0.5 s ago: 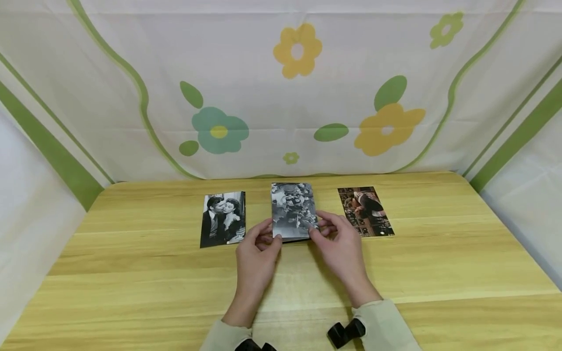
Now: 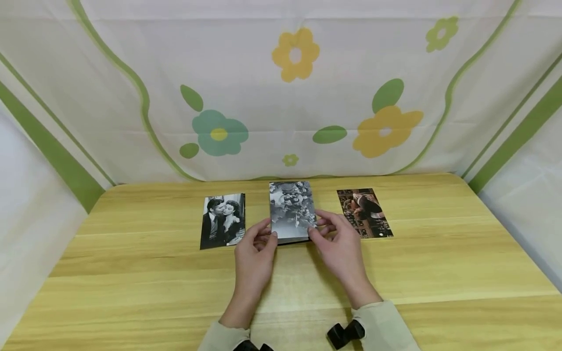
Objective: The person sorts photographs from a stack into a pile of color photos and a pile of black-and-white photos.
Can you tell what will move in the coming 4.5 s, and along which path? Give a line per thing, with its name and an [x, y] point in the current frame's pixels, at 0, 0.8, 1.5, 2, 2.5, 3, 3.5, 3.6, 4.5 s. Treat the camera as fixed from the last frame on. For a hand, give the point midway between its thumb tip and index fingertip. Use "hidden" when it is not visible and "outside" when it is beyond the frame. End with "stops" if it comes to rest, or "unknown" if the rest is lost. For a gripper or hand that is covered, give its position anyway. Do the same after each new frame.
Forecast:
black-and-white crowd photo: [292, 210] [266, 214] [226, 216] [222, 218] stops
left hand: [273, 228] [244, 228] [204, 230] [198, 233] [199, 235] [198, 235] [215, 229] [225, 230] [266, 239]
right hand: [312, 221] [285, 229] [245, 227] [238, 230] [238, 233] [238, 233] [261, 231] [273, 229] [321, 228]

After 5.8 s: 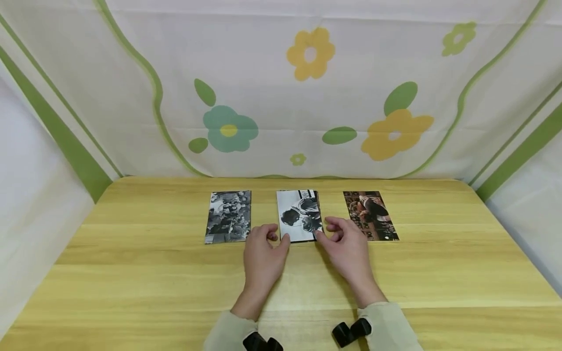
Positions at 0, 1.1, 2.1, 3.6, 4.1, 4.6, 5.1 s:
black-and-white photo of a couple against a white background: [299, 215] [299, 215] [299, 211] [297, 204] [295, 206] [263, 206] [234, 209]
left hand: [282, 236] [282, 235] [281, 229] [275, 223] [272, 226] [239, 225] [209, 226]
right hand: [321, 228] [317, 230] [316, 227] [315, 220] [313, 223] [281, 224] [251, 225]

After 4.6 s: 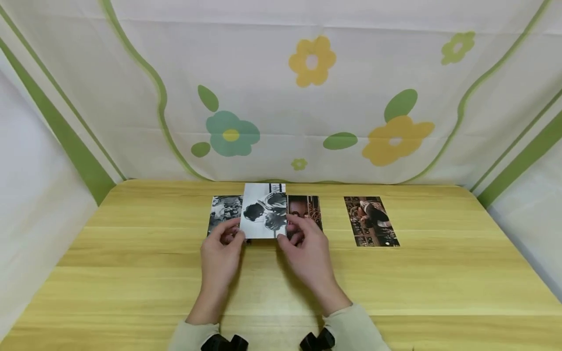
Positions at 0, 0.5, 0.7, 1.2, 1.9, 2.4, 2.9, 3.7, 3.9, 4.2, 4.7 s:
black-and-white photo of a couple against a white background: [263, 210] [235, 213] [230, 214] [227, 218] stops
left hand: [240, 228] [210, 230] [205, 231] [202, 234] [205, 236] [204, 230] [241, 228] [256, 230] [259, 232] [271, 239] [279, 244]
right hand: [281, 228] [251, 228] [247, 231] [244, 233] [244, 237] [242, 239] [279, 231] [333, 226] [332, 227] [329, 228] [326, 230]

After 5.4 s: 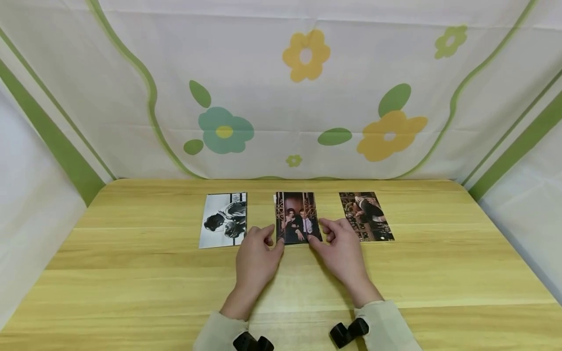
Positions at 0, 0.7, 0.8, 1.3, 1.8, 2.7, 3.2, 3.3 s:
reddish color photo of two seated people: [298, 217] [298, 216] [298, 216] [298, 212] [296, 206] [294, 207] [297, 207] [300, 208]
left hand: [278, 236] [280, 237] [280, 237] [278, 233] [273, 225] [270, 225] [273, 225] [277, 225]
right hand: [315, 230] [315, 230] [315, 229] [315, 226] [314, 219] [312, 219] [316, 219] [319, 218]

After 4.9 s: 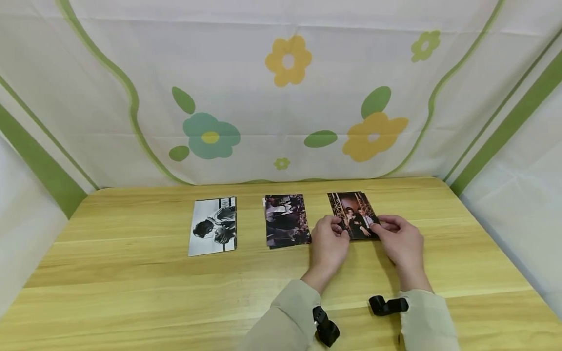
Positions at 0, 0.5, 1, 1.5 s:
left hand: [346, 229] [345, 233] [346, 235] [331, 223]
right hand: [377, 223] [374, 223] [377, 220] [364, 210]

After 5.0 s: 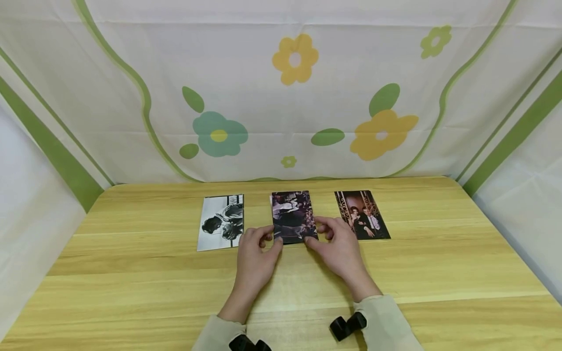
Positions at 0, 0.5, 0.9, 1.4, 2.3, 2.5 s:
right hand: [311, 230] [311, 225] [311, 219] stops

